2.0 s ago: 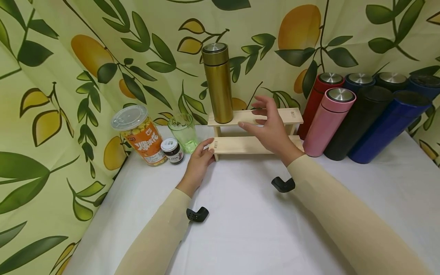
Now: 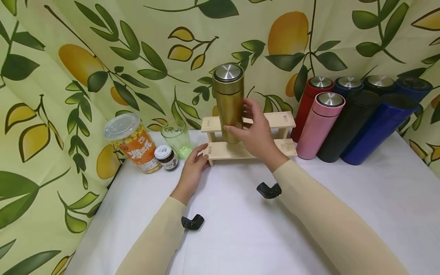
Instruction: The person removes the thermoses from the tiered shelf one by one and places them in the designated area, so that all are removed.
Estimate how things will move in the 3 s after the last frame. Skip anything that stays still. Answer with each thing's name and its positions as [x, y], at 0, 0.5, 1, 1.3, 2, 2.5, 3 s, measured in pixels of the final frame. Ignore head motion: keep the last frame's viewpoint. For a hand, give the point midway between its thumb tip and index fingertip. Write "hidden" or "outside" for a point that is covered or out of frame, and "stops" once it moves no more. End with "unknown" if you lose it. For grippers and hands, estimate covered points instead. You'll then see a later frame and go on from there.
gold thermos: [230, 105] [273, 121] [313, 131] [340, 140] [399, 142] [412, 140] hidden
right hand: [234, 112] [276, 130] [314, 144] [341, 150] [403, 152] [425, 146] unknown

